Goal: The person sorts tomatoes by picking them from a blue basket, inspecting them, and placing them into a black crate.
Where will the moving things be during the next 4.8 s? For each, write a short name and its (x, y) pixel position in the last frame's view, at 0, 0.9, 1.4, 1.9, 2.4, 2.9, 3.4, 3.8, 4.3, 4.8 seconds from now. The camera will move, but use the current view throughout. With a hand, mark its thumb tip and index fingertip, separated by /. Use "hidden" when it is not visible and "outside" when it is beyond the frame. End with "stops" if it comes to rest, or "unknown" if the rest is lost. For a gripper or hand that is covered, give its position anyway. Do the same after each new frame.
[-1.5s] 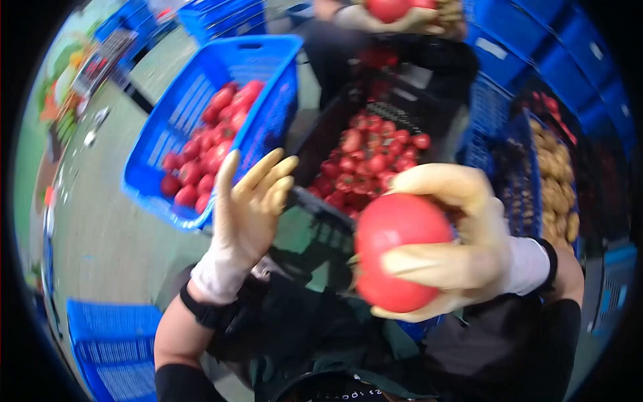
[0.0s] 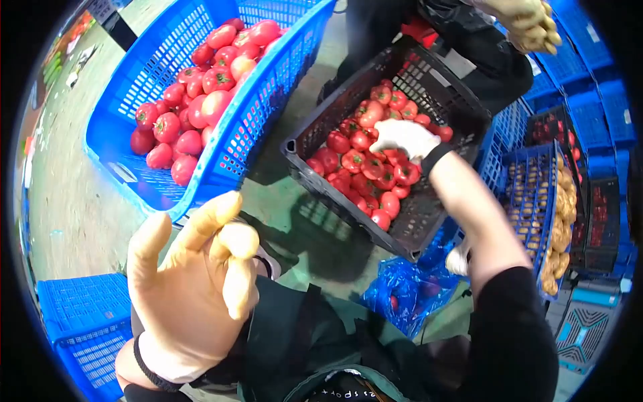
red tomato with green calyx: hidden hidden (373, 179) (379, 282) (448, 258) (448, 259) (446, 276) (429, 275) (425, 285) (465, 312)
pale red tomato with green calyx: hidden hidden (387, 218) (475, 296) (524, 265) (547, 246) (534, 279) (539, 274) (523, 268) hidden
left hand: (151, 213)/(234, 187) (154, 219)/(245, 212) (353, 322)/(301, 188) (425, 331)/(378, 214) (451, 308)/(451, 192) (478, 302)/(445, 183) (465, 326)/(441, 201) (444, 337)/(432, 193) (446, 356)/(408, 210) (460, 354)/(473, 255)
right hand: (379, 150)/(380, 139) (338, 163)/(364, 153) (375, 171)/(354, 182) (468, 353)/(462, 234) (502, 323)/(534, 204) (576, 211)/(518, 241) (578, 228)/(509, 244) (576, 219)/(507, 278) (547, 236)/(526, 244) (562, 222)/(550, 200)

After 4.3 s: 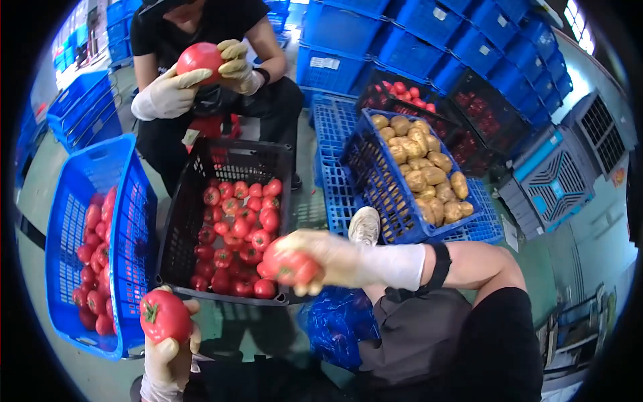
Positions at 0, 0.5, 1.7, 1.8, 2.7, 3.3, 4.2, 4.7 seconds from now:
red tomato with green calyx: (166, 318) (201, 325) (182, 342) (183, 346) (190, 367) (75, 292) hidden hidden
left hand: (172, 346)/(162, 288) (239, 354)/(180, 293) (133, 330)/(195, 320) (134, 329)/(198, 319) (180, 393)/(180, 326) (61, 312)/(80, 291) (147, 317)/(171, 317) (147, 326)/(163, 318)
right hand: (287, 228)/(283, 246) (308, 200)/(295, 193) (217, 356)/(159, 316) (219, 370)/(165, 314) (213, 361)/(167, 335) (221, 236)/(223, 236) (169, 266)/(172, 243) (154, 211)/(158, 171)

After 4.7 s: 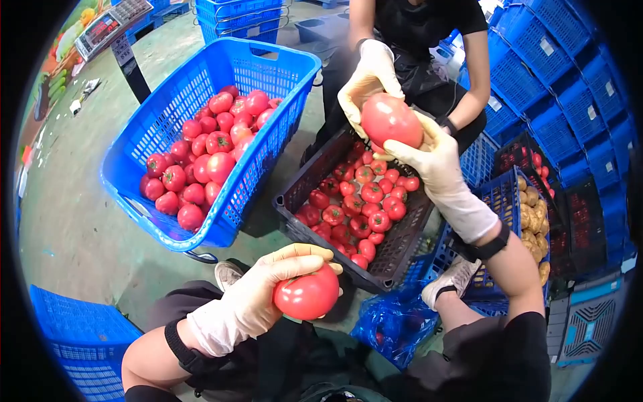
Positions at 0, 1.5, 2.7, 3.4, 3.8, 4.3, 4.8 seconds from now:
round red tomato: (306, 290) (397, 275) (410, 297) (233, 158) hidden hidden hidden
left hand: (316, 257)/(327, 254) (412, 305)/(394, 239) (403, 334)/(407, 249) (203, 176)/(246, 168) (276, 239)/(298, 234) (317, 268)/(317, 237) (385, 323)/(376, 245)
right hand: (389, 150)/(396, 116) (467, 252)/(452, 241) (419, 341)/(436, 261) (389, 211)/(389, 195) (365, 226)/(382, 206) (345, 216)/(356, 210) (401, 305)/(362, 271)

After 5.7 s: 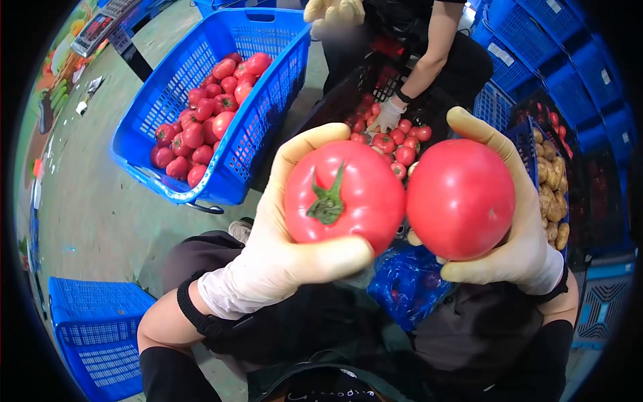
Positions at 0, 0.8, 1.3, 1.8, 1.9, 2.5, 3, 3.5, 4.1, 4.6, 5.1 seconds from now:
dimpled red tomato with small calyx: (345, 198) (342, 196) (348, 194) (345, 198) (348, 201) (345, 198) (347, 200) (348, 203) (325, 186) (226, 148) hidden
red tomato with star-shaped calyx: (460, 199) (447, 193) (447, 187) (452, 203) (457, 206) (457, 209) (454, 214) (451, 212) (419, 185) (283, 170) hidden
left hand: (373, 260)/(335, 126) (346, 210)/(341, 135) (374, 258)/(331, 124) (369, 263)/(329, 131) stops
right hand: (445, 280)/(455, 115) (482, 141)/(415, 168) (485, 142)/(410, 171) (501, 146)/(409, 184) (505, 144)/(415, 162) (469, 257)/(438, 135) (501, 156)/(427, 143) (507, 184)/(431, 139) (457, 176)/(423, 133) (434, 128)/(415, 120) (360, 161)/(355, 152)

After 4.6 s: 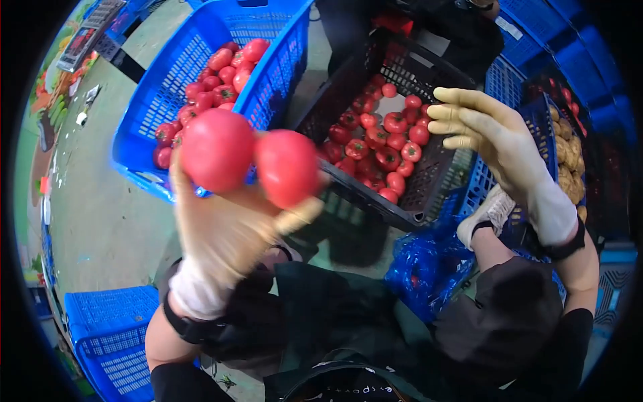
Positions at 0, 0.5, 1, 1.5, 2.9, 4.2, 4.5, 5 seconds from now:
large orange-red tomato: hidden hidden hidden hidden (394, 211) hidden hidden (384, 230)
blemished red tomato: hidden hidden hidden hidden (519, 198) (505, 221) (505, 223) (498, 221)
left hand: (181, 145)/(265, 126) (281, 229)/(314, 212) (301, 253)/(311, 213) (307, 251)/(309, 212) (420, 294)/(362, 101) unknown
right hand: (460, 111)/(435, 100) (372, 143)/(366, 134) (362, 144)/(367, 136) (364, 143)/(373, 137) (489, 294)/(534, 106) (473, 285)/(537, 242) (478, 295)/(531, 262) (468, 277)/(522, 189)

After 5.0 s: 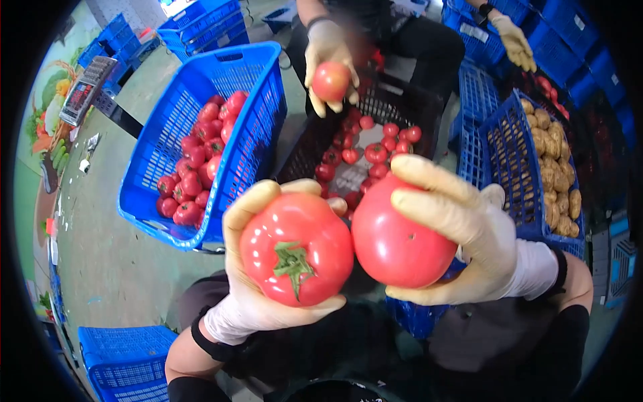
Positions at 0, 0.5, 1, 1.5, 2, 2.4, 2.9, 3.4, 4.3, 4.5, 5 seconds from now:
large orange-red tomato: (296, 249) (276, 234) (262, 222) (236, 232) (247, 226) (255, 224) (260, 238) (257, 225) (321, 246) (343, 236) (348, 240)
blemished red tomato: (404, 233) (380, 250) (337, 243) (346, 240) (356, 234) (362, 235) (367, 235) (369, 246) (586, 94) hidden hidden
left hand: (341, 314)/(270, 185) (199, 255)/(329, 190) (190, 219)/(313, 191) (170, 224)/(271, 187) (180, 222)/(276, 180) (165, 220)/(308, 186) (162, 238)/(304, 196) (165, 228)/(285, 175) (274, 251)/(333, 216) (295, 219)/(356, 208) (278, 199)/(381, 220)
right hand: (402, 285)/(398, 204) (383, 303)/(393, 261) (359, 291)/(350, 227) (369, 294)/(349, 252) (367, 284)/(360, 220) (371, 289)/(369, 255) (374, 283)/(387, 263) (380, 300)/(375, 239) (588, 96)/(570, 93) (502, 127)/(487, 125) (411, 201)/(393, 159)

